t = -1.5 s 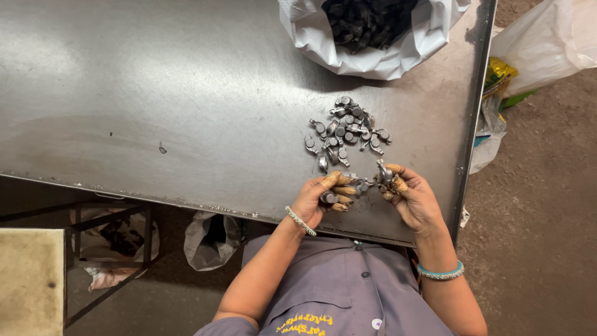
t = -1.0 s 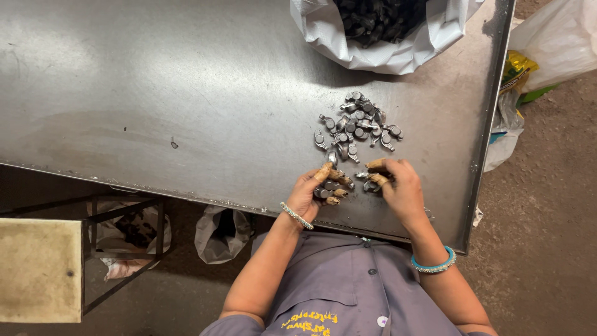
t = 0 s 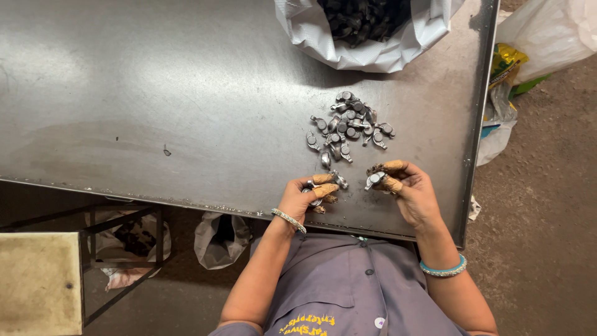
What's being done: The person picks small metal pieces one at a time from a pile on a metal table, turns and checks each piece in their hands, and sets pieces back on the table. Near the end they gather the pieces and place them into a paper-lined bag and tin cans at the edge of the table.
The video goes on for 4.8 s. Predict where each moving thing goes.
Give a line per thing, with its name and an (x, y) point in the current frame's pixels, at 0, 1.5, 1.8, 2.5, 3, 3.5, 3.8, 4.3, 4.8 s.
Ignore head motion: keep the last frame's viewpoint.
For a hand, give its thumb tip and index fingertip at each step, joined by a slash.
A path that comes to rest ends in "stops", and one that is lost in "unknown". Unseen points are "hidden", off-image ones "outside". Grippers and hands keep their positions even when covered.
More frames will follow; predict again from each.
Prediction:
handful of metal pieces: (312, 193) (332, 181) (356, 64) hidden hidden hidden hidden hidden hidden
small metal rocker piece: hidden hidden hidden (380, 176) (383, 176) (360, 189) (343, 187) (342, 181) hidden
left hand: (331, 188)/(333, 177) (330, 155)/(344, 161) (331, 32)/(361, 39) (328, 166)/(322, 117) (350, 185)/(339, 157) (353, 187)/(352, 173) (333, 183)/(332, 179) (327, 183)/(328, 181) (304, 164)/(314, 164)
right hand: (389, 179)/(386, 168) (361, 185)/(366, 166) (347, 187)/(354, 167) (391, 176)/(383, 171) (392, 176)/(380, 174) (370, 182)/(361, 180) (362, 176)/(349, 176) (354, 176)/(348, 173) (377, 164)/(375, 151)

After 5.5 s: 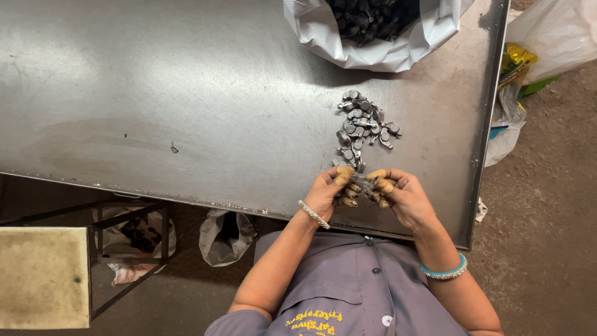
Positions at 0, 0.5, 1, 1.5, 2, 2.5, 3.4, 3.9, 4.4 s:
handful of metal pieces: (340, 193) (317, 180) (325, 179) (344, 183) (339, 194) (351, 203) (339, 175) (348, 187) (340, 197)
small metal rocker piece: hidden (371, 169) (374, 176) (398, 182) hidden hidden hidden hidden hidden
small metal rocker piece: hidden hidden hidden hidden (371, 187) (371, 187) (371, 189) (399, 179) hidden
left hand: (347, 172)/(354, 173) (339, 179)/(336, 168) (337, 177)/(329, 157) (361, 182)/(361, 168) (341, 175)/(347, 173) (364, 179)/(369, 179) (360, 176)/(357, 152) (370, 191)/(372, 174) (340, 173)/(352, 182)
right hand: (378, 181)/(371, 178) (370, 184)/(366, 170) (375, 185)/(386, 173) (410, 184)/(400, 176) (379, 176)/(379, 161) (390, 178)/(382, 176) (377, 198)/(381, 185) (405, 182)/(393, 175) (390, 180)/(374, 165)

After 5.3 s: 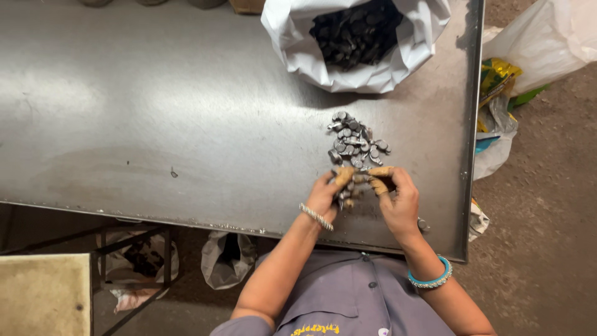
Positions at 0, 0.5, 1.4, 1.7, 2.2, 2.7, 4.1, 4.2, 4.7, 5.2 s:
handful of metal pieces: hidden hidden hidden hidden hidden hidden (336, 208) (338, 205) (320, 199) (337, 206)
small metal rocker piece: hidden hidden (386, 196) (378, 192) (367, 186) (373, 194) hidden hidden hidden hidden
small metal rocker piece: hidden hidden hidden hidden hidden hidden (362, 187) (352, 196) hidden hidden
small metal rocker piece: hidden hidden hidden hidden hidden hidden hidden hidden (364, 186) (357, 198)
left hand: (347, 172)/(351, 168) (370, 46)/(366, 29) (345, 169)/(341, 126) (351, 176)/(342, 158) (339, 183)/(334, 166) (344, 190)/(342, 166) (338, 184)/(350, 187) (331, 180)/(349, 189) (314, 175)/(329, 183) (331, 181)/(346, 189)
right hand: (374, 181)/(375, 171) (350, 175)/(352, 164) (394, 202)/(400, 178) (385, 197)/(391, 182) (371, 192)/(371, 179) (378, 196)/(380, 188) (379, 186)/(374, 181) (365, 197)/(359, 189) (369, 193)/(367, 170) (366, 203)/(358, 184)

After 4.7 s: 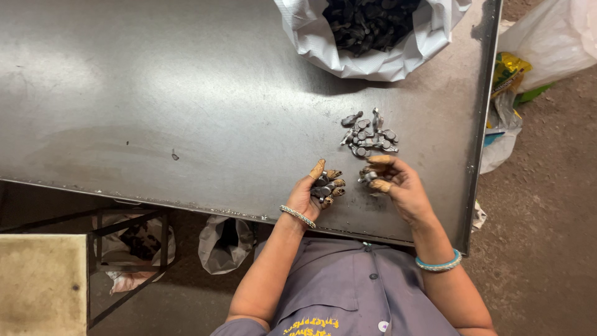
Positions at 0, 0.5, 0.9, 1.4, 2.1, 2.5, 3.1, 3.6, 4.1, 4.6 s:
handful of metal pieces: (323, 188) (340, 195) (329, 194) (330, 194) (351, 175) hidden hidden hidden hidden hidden
small metal rocker piece: (368, 176) (362, 188) hidden hidden hidden hidden hidden hidden hidden hidden
small metal rocker piece: hidden hidden (362, 171) (393, 177) hidden hidden hidden hidden hidden hidden
small metal rocker piece: hidden hidden hidden hidden hidden hidden hidden (391, 165) (393, 167) (400, 178)
left hand: (318, 163)/(332, 172) (335, 169)/(350, 178) (326, 167)/(338, 177) (327, 168)/(339, 176) (346, 146)/(361, 157) (410, 38)/outside (353, 165)/(382, 139) (362, 185)/(366, 166) (346, 181)/(352, 190) (349, 181)/(357, 191)
right hand: (374, 183)/(373, 160) (371, 193)/(363, 174) (364, 178)/(363, 163) (401, 177)/(391, 174) (379, 165)/(384, 153) (359, 164)/(368, 136) (390, 186)/(392, 174) (403, 187)/(388, 181) (383, 180)/(394, 158) (405, 185)/(408, 172)

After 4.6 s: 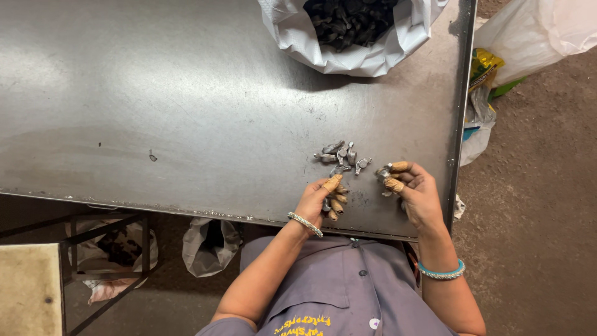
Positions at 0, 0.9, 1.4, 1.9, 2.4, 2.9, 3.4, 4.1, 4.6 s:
handful of metal pieces: (326, 204) (330, 201) (324, 197) (322, 194) (327, 197) (321, 189) (288, 188) (162, 265) (170, 264)
small metal rocker piece: (362, 165) (374, 170) hidden hidden hidden hidden hidden hidden hidden
small metal rocker piece: hidden hidden hidden (365, 165) (374, 162) (350, 175) (307, 174) (171, 246) hidden
left hand: (334, 177)/(342, 187) (328, 170)/(343, 184) (324, 175)/(336, 179) (327, 181)/(332, 171) (337, 185)/(342, 176) (337, 182)/(336, 169) (298, 177)/(297, 176) (163, 247)/(159, 251) (175, 240)/(179, 235)
right hand: (389, 180)/(392, 167) (382, 176)/(381, 165) (351, 177)/(350, 154) (375, 176)/(379, 158) (383, 168)/(384, 157) (364, 181)/(360, 169) (362, 162)/(351, 145) (361, 159)/(361, 152) (361, 164)/(365, 155)

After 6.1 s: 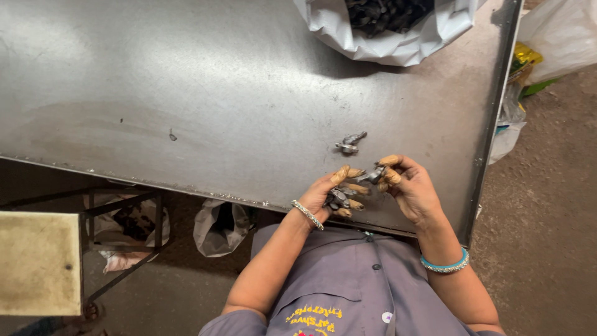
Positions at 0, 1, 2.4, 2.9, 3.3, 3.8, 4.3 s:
small metal rocker piece: hidden (428, 204) (428, 204) (428, 204) (428, 204) (416, 198) (372, 181)
handful of metal pieces: (339, 199) (331, 187) hidden hidden hidden hidden hidden
small metal rocker piece: (346, 148) (348, 174) hidden hidden hidden hidden hidden
small metal rocker piece: (354, 138) (354, 138) (383, 172) (383, 177) (352, 88) hidden hidden
left hand: (341, 170)/(358, 173) (326, 162)/(341, 163) (369, 186)/(363, 169) (366, 177)/(368, 174) (372, 91)/(366, 77) (369, 150)/(367, 141) (359, 170)/(360, 165)
right hand: (387, 171)/(384, 165) (360, 167)/(353, 162) (397, 175)/(405, 164) (391, 180)/(383, 170) (436, 193)/(439, 174) (407, 205)/(430, 188) (372, 192)/(385, 172)

